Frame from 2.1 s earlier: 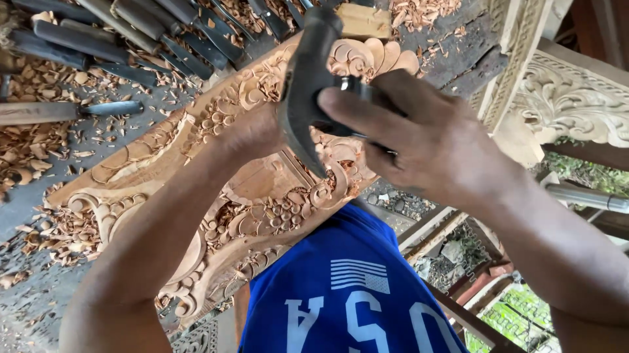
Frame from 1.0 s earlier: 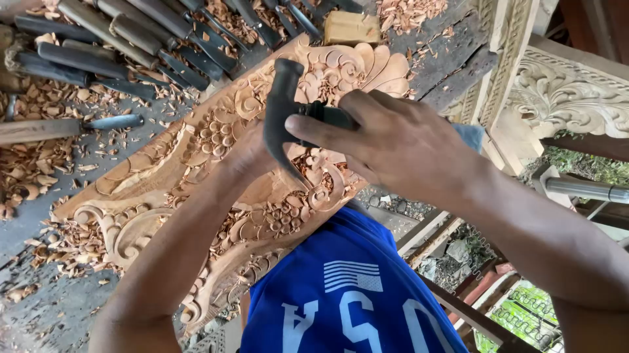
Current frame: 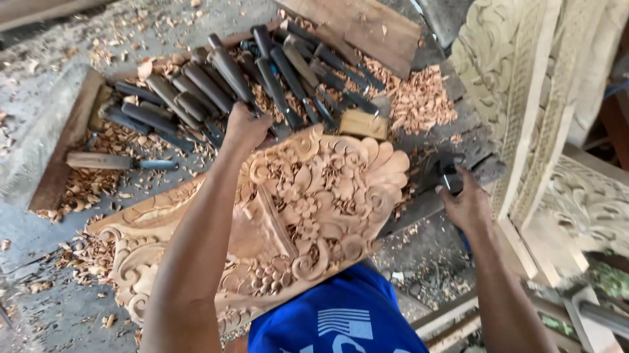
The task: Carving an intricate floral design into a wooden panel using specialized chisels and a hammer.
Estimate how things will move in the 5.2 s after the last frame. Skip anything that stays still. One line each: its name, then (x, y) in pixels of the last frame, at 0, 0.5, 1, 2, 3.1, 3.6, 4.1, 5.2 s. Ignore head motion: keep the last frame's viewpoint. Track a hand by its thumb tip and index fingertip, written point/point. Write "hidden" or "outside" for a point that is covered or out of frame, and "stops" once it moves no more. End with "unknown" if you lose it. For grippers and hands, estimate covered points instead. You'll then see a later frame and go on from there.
black claw hammer: (452, 186) (446, 167) (466, 164) stops
chisel with long gray-brown handle: (238, 84) (265, 84) stops
narrow chisel with olive-tan wooden handle: (305, 71) (305, 71) (318, 72) (312, 276) (311, 253) (314, 252) (318, 249) (320, 251)
left hand: (268, 118)/(251, 111) (314, 102)/(308, 99) (330, 94)/(323, 93) (310, 292)/(335, 271) (329, 270)/(320, 271) (329, 257)/(322, 265) (320, 266)/(337, 260) (317, 273)/(347, 258)
right hand: (438, 190)/(459, 165) (440, 180)/(445, 156) (429, 220)/(431, 194) (321, 292)/(314, 283) (308, 283)/(301, 280) (306, 283)/(304, 271) (311, 281)/(313, 268) (311, 282)/(323, 263)

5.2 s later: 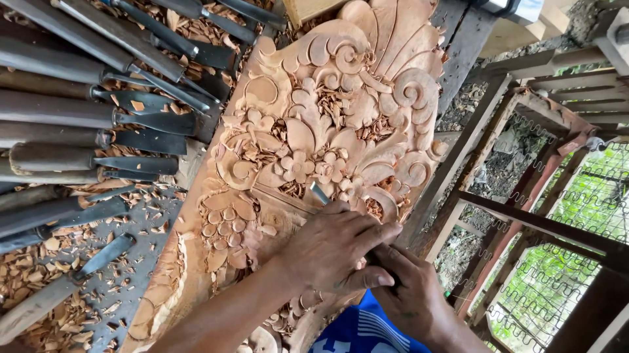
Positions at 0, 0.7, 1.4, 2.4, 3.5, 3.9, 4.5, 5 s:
narrow chisel with olive-tan wooden handle: (362, 240) (356, 236) (351, 235) (354, 247) (358, 243) (360, 244) (417, 200) (362, 204)
left hand: (387, 283)/(390, 223) (381, 285)/(391, 229) (389, 281)/(390, 227) (387, 301)/(397, 241) (390, 261)/(389, 237) (392, 260)/(384, 238) (323, 256)/(307, 235) (197, 332)/(170, 323)
right hand: (369, 273)/(368, 245) (371, 263)/(368, 243) (366, 274)/(364, 249) (367, 276)/(354, 257) (373, 268)/(368, 263) (372, 272)/(368, 267) (467, 185)/(422, 161) (390, 222)/(338, 191)

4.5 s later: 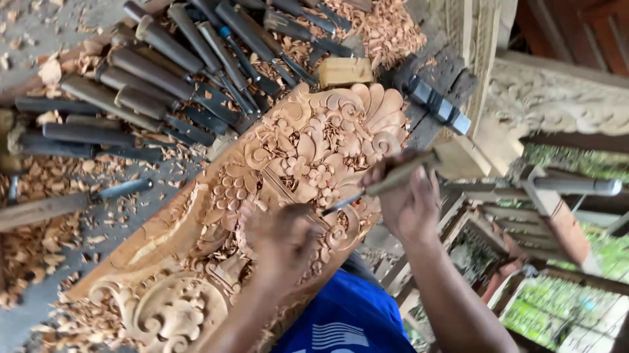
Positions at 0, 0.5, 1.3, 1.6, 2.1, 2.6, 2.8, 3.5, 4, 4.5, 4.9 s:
narrow chisel with olive-tan wooden handle: (388, 181) (356, 172) (356, 217) (419, 194) hidden hidden hidden (307, 237) (256, 198) (318, 248) (215, 225)
left hand: (314, 229)/(308, 209) (205, 255)/(186, 243) (524, 198)/(473, 199) (444, 176)/(396, 152) (439, 168)/(380, 134) (451, 202)/(395, 179) (421, 193)/(393, 160) (110, 262)/(63, 263) (110, 255)/(85, 259) (109, 262)/(81, 264) (118, 260)/(103, 261)
right hand: (417, 171)/(394, 159) (371, 179)/(342, 167) (372, 219)/(350, 205) (371, 213)/(349, 203) (337, 223)/(318, 216) (278, 209)/(256, 206) (261, 197)/(232, 199) (304, 244)/(282, 229) (277, 188)/(245, 181) (335, 270)/(299, 245) (199, 226)/(195, 216)

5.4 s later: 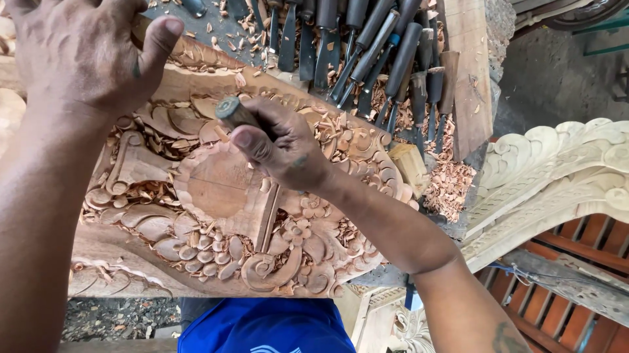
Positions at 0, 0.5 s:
narrow chisel with olive-tan wooden handle: (246, 127) (225, 229)
left hand: (149, 41)/(126, 18) (166, 21)/(134, 15)
right hand: (247, 134)/(225, 129) (225, 220)/(208, 219)

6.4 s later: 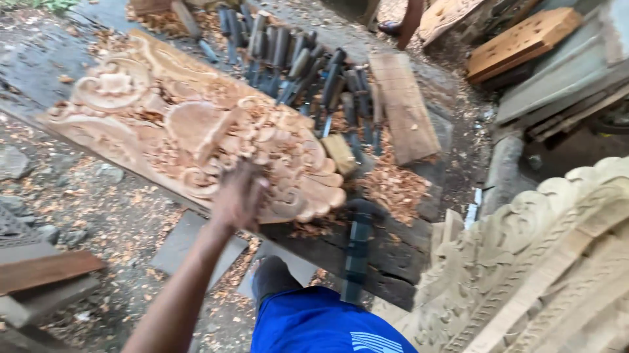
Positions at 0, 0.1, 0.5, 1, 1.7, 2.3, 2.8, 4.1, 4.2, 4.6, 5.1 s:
black claw hammer: (358, 250) (358, 250) (358, 250) (358, 250) (358, 250) (358, 250) (358, 250) (312, 241) (308, 245) (305, 251) (296, 254)
chisel with slim pale handle: hidden hidden hidden hidden hidden hidden hidden (203, 42) (192, 43) (183, 59) (183, 59)
gouge with black handle: (332, 86) (332, 86) (332, 86) (332, 86) (332, 86) (332, 86) (332, 86) (332, 86) (332, 86) (301, 127) (229, 222)
left hand: (262, 185)/(259, 170) (256, 222)/(259, 207) (197, 292)/(199, 285) (174, 273)/(178, 266) (129, 212)/(135, 206) (138, 184)/(145, 182) (162, 196)/(174, 191) (223, 67)/(216, 66) (211, 70)/(197, 59) (303, 138)/(288, 136) (235, 231)/(251, 223)

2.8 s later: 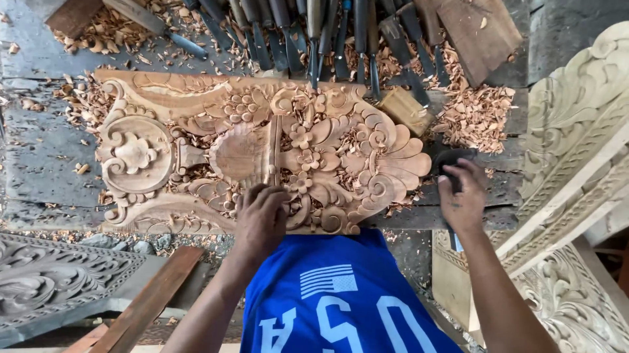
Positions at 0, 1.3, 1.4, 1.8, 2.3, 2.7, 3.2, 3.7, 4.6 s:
black claw hammer: (452, 191) (442, 164) (442, 172) (459, 187) (454, 196) stops
chisel with slim pale handle: hidden outside outside (182, 15) (182, 15) (182, 15) hidden hidden hidden
gouge with black handle: (361, 34) (361, 34) (361, 34) (361, 22) (381, 206) (356, 217) (357, 215) (358, 214) (353, 215)
left hand: (282, 207)/(288, 195) outside (199, 1)/outside (376, 43)/(350, 48) (375, 202)/(385, 186) (358, 238)/(363, 203) (362, 232)/(360, 205) (364, 232)/(358, 203) (360, 235)/(355, 203)
right hand: (444, 178)/(448, 168) (441, 192)/(449, 182) (439, 193)/(446, 183) (453, 217)/(460, 204) (432, 219)/(413, 207) (368, 232)/(368, 215) (377, 229)/(375, 212) (411, 215)/(396, 211) (425, 227)/(420, 226)

